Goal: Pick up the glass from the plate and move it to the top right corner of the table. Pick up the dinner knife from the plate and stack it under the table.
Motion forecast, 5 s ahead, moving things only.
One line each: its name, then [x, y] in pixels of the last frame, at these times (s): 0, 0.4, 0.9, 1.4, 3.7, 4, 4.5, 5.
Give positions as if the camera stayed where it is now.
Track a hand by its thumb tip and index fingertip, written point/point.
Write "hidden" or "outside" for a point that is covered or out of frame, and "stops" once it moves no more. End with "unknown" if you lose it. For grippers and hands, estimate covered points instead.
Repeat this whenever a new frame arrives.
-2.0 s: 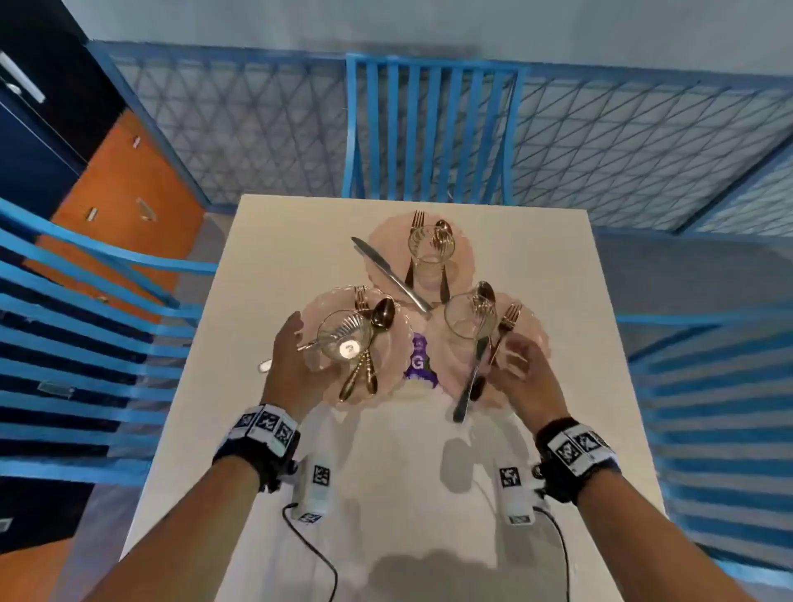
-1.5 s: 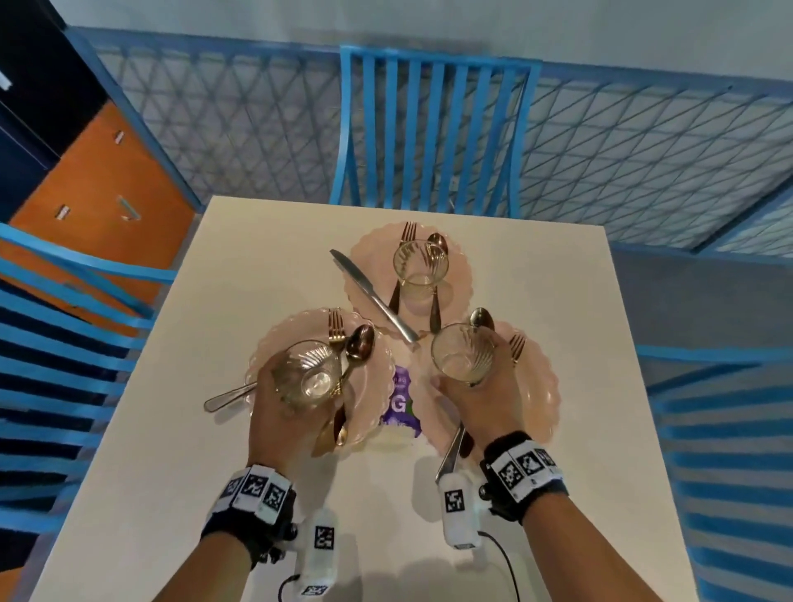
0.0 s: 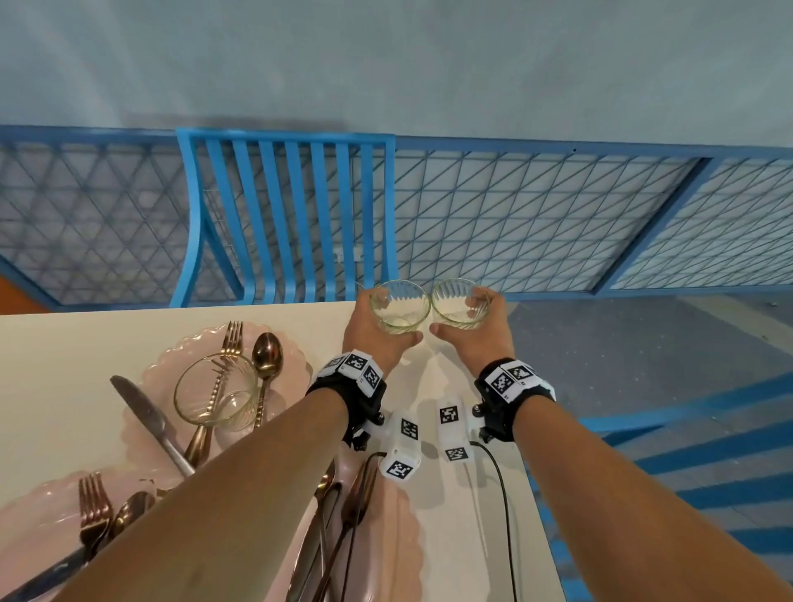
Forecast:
clear drinking glass: [218, 392] [218, 392] hidden hidden [435, 355] stops
silver dinner knife: [155, 426] [155, 426] [155, 426] [155, 426] [155, 426] [138, 434] [125, 432] outside

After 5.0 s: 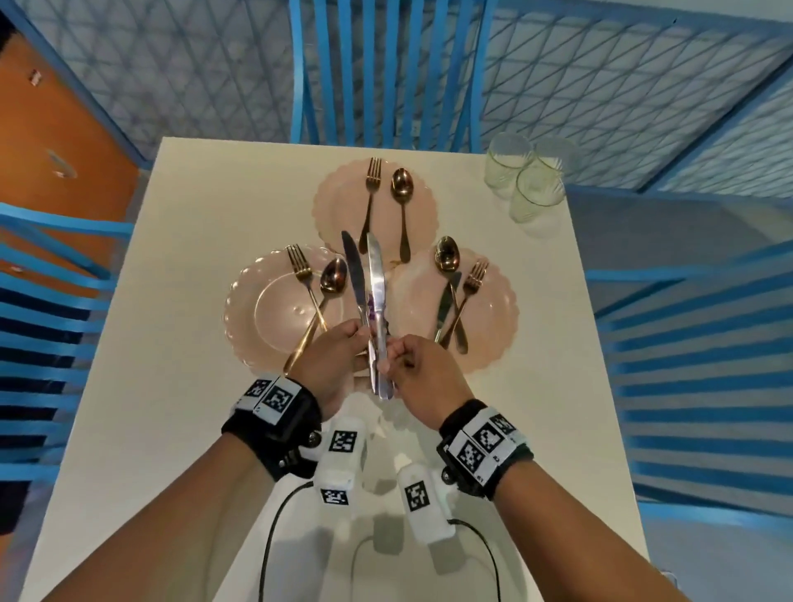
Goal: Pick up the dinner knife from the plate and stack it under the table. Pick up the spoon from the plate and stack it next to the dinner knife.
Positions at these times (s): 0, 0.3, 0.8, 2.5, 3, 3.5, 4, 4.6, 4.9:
silver dinner knife: [359, 304] [372, 317] [353, 328] hidden hidden hidden hidden [338, 427] [338, 427]
silver dinner knife: [378, 304] [379, 315] [367, 327] hidden hidden hidden hidden [353, 443] [353, 443]
silver dinner knife: [445, 308] [445, 308] [439, 318] hidden hidden hidden hidden [348, 443] [348, 443]
copper spoon: [318, 310] [318, 310] [318, 310] [318, 310] [318, 310] [318, 310] [318, 310] [323, 296] [294, 319]
copper spoon: [451, 288] [451, 288] [451, 288] [451, 288] [451, 288] [451, 288] [451, 288] [447, 260] [442, 256]
left hand: [371, 331]/[386, 335] [392, 346]/[399, 352] [371, 351]/[377, 356] unknown
right hand: [388, 361]/[385, 367] [390, 367]/[391, 376] [427, 381]/[437, 356] unknown

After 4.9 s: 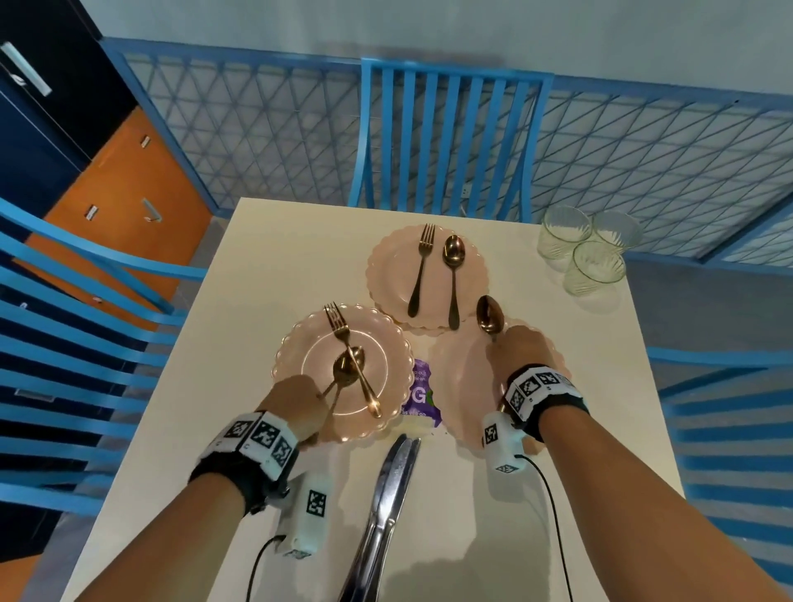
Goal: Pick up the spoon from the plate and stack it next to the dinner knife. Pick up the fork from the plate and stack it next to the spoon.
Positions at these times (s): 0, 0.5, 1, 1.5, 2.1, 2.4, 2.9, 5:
copper spoon: [338, 377] [383, 313] [427, 277] [401, 272] [412, 296] [415, 330] hidden [435, 491]
copper spoon: [492, 325] [450, 318] [430, 277] [403, 270] [413, 296] [415, 329] hidden [433, 517]
copper spoon: [454, 278] [454, 278] [454, 278] [453, 268] [413, 293] [416, 327] hidden [433, 517]
left hand: [326, 411]/[318, 425] [377, 344]/[386, 347] [423, 293]/[435, 299] [391, 293]/[408, 291] [412, 317]/[423, 314] [423, 346]/[432, 354] unknown
right hand: [492, 345]/[502, 352] [453, 323]/[449, 327] [436, 289]/[435, 293] [450, 282]/[461, 278] [416, 320]/[421, 328] [433, 358]/[431, 367] unknown

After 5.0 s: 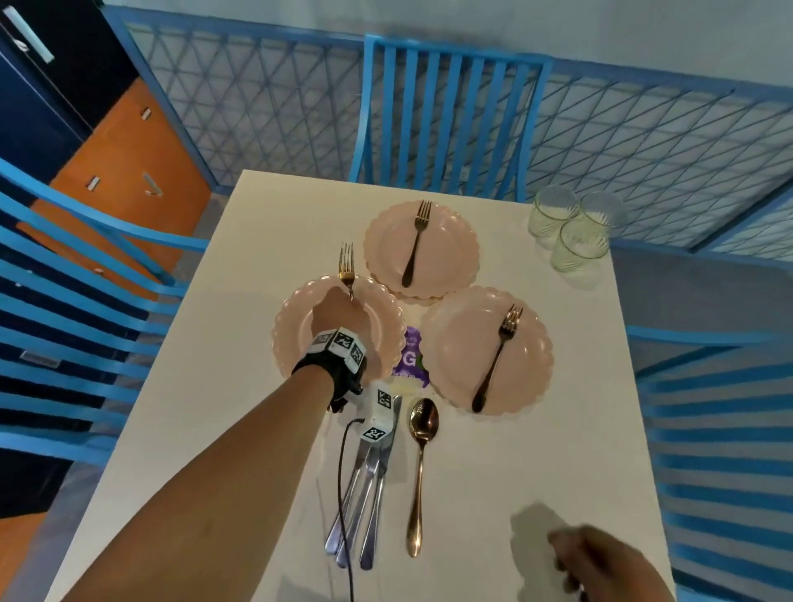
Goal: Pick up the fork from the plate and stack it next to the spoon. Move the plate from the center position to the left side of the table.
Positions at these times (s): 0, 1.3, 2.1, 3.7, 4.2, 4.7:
copper fork: hidden [378, 243] [381, 232] hidden hidden [457, 483]
copper fork: [497, 357] [372, 220] [372, 209] hidden hidden [461, 488]
copper fork: [416, 243] [416, 243] [382, 217] hidden hidden [461, 488]

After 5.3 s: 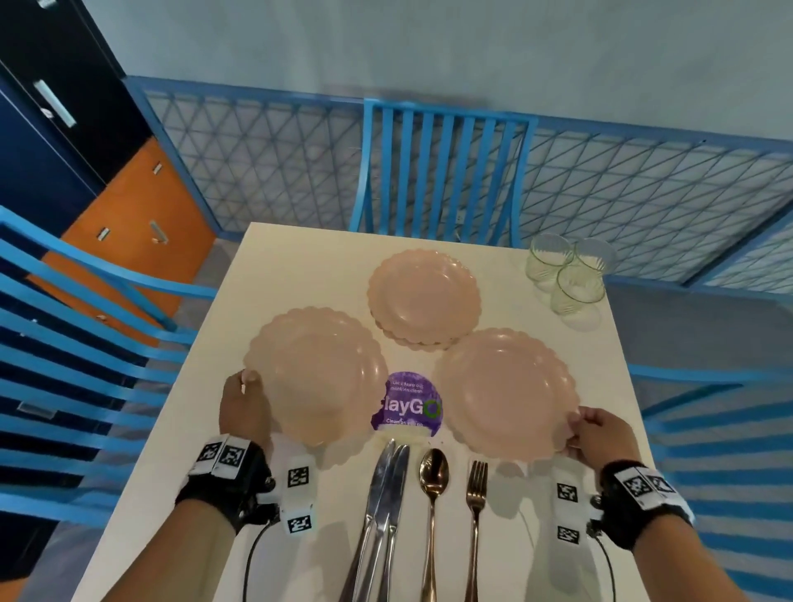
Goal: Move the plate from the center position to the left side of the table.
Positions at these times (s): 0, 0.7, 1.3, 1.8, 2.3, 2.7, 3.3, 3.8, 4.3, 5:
pink scalloped plate: [316, 375] [374, 314] [360, 309] [440, 362] [536, 448] [529, 456] [496, 430] [428, 290] [442, 283] [441, 285]
pink scalloped plate: [507, 393] [375, 340] [361, 341] [433, 399] [522, 478] [515, 489] [478, 458] [322, 345] [347, 327] [305, 366]
pink scalloped plate: [424, 298] [424, 298] [437, 288] [531, 378] [598, 511] [605, 512] [588, 502] stops
left hand: [250, 367]/[261, 376] [302, 330]/[322, 320] [287, 327]/[309, 320] [362, 370]/[379, 373] [453, 431]/[470, 425] [460, 448]/[466, 437] [409, 418]/[420, 403] [253, 361]/[271, 356] [283, 332]/[294, 327] [232, 399]/[240, 393]
right hand: [571, 420]/[566, 423] [453, 311]/[454, 326] [470, 324]/[464, 319] [559, 435]/[564, 421] [634, 593]/[633, 585] [646, 599]/[642, 589] [590, 482]/[587, 484] [482, 327]/[481, 324] [479, 320]/[472, 319] [497, 414]/[490, 418]

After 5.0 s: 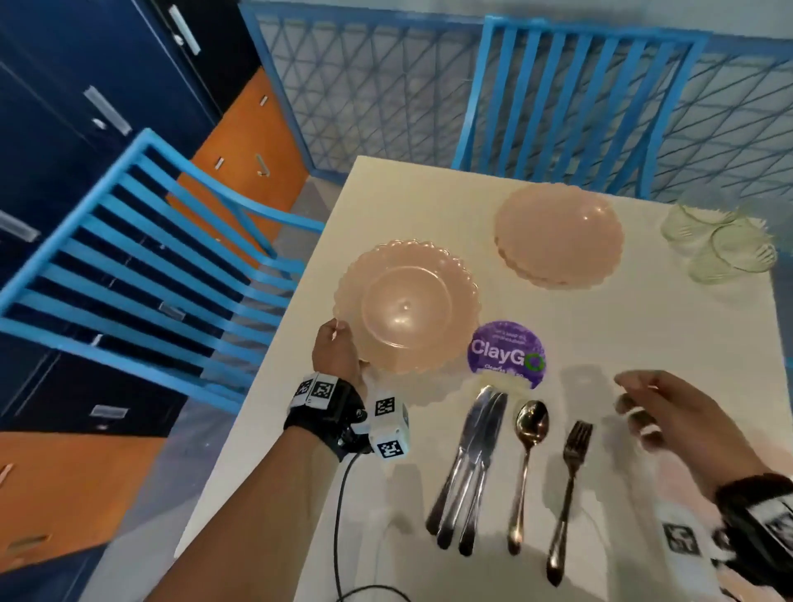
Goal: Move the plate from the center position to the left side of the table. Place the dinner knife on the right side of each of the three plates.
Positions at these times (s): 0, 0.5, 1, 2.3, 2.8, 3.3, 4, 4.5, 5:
silver dinner knife: [458, 459] [458, 459] [458, 459] hidden hidden hidden [651, 336] [663, 340] [704, 357]
silver dinner knife: [471, 469] [471, 469] [471, 469] hidden hidden hidden [722, 377] [696, 368] [675, 389]
pink scalloped plate: [406, 305] hidden hidden [332, 358] stops

